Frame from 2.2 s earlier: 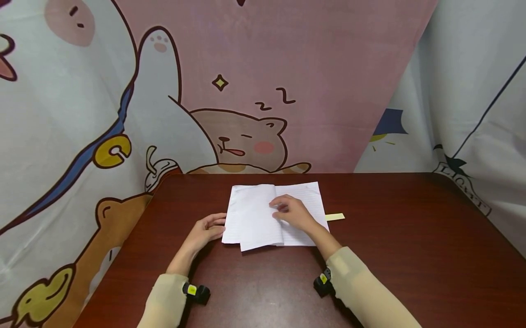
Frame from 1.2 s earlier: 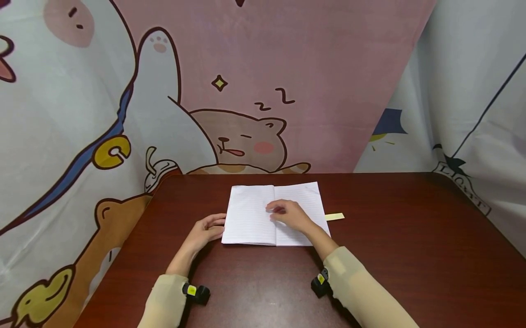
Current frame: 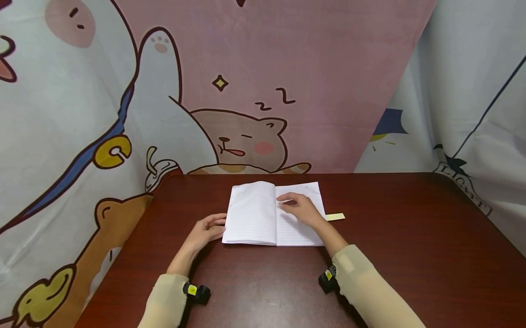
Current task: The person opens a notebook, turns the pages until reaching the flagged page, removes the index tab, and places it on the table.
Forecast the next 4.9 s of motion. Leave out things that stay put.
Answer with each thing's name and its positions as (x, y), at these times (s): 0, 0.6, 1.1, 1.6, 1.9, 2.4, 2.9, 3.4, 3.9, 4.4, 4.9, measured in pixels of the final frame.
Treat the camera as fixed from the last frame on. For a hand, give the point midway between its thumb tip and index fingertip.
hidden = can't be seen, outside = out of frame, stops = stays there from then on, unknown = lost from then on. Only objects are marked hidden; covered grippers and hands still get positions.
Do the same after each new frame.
right hand: (284, 203) (292, 200) (300, 197) (310, 193) (315, 191) (324, 190) (323, 193) (323, 192) (320, 191) (317, 193) (313, 197)

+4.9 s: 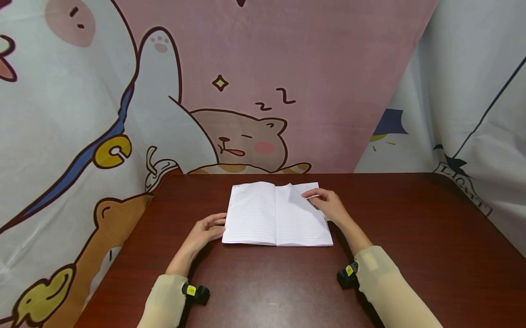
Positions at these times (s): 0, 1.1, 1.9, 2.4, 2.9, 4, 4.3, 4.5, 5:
right hand: (313, 197) (299, 206) (292, 206) (289, 207) (284, 208) (276, 218) (275, 218) (276, 216) (287, 206)

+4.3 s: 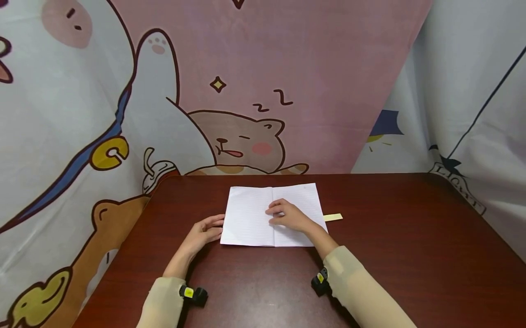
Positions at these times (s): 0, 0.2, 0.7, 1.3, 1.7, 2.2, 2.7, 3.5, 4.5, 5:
right hand: (273, 218) (274, 217) (285, 207) (302, 192) (312, 190) (320, 193) (321, 195) (322, 194) (309, 195) (307, 199)

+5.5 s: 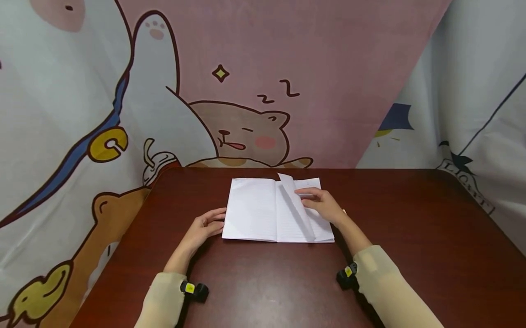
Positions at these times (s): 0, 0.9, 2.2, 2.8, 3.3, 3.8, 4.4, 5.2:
right hand: (304, 197) (297, 201) (281, 205) (279, 211) (280, 209) (285, 202) (294, 196) (307, 192)

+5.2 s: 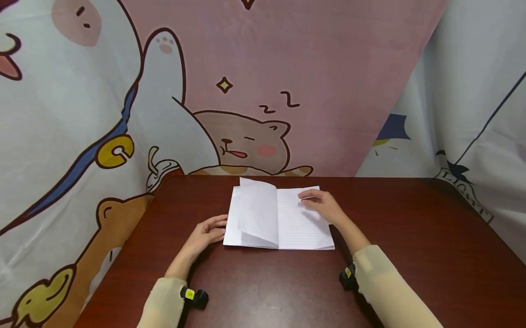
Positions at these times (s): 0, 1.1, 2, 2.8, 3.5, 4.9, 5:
right hand: (307, 200) (324, 192) (325, 197) (323, 194) (316, 194) (300, 209) (298, 209)

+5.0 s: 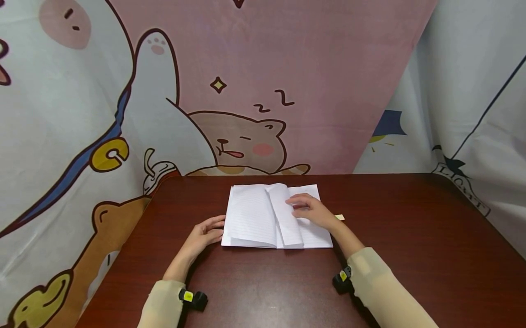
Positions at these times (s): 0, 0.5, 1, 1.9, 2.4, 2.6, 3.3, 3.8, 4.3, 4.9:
right hand: (296, 208) (290, 209) (286, 209) (278, 212) (275, 216) (275, 217) (275, 214) (279, 210) (287, 204) (299, 198)

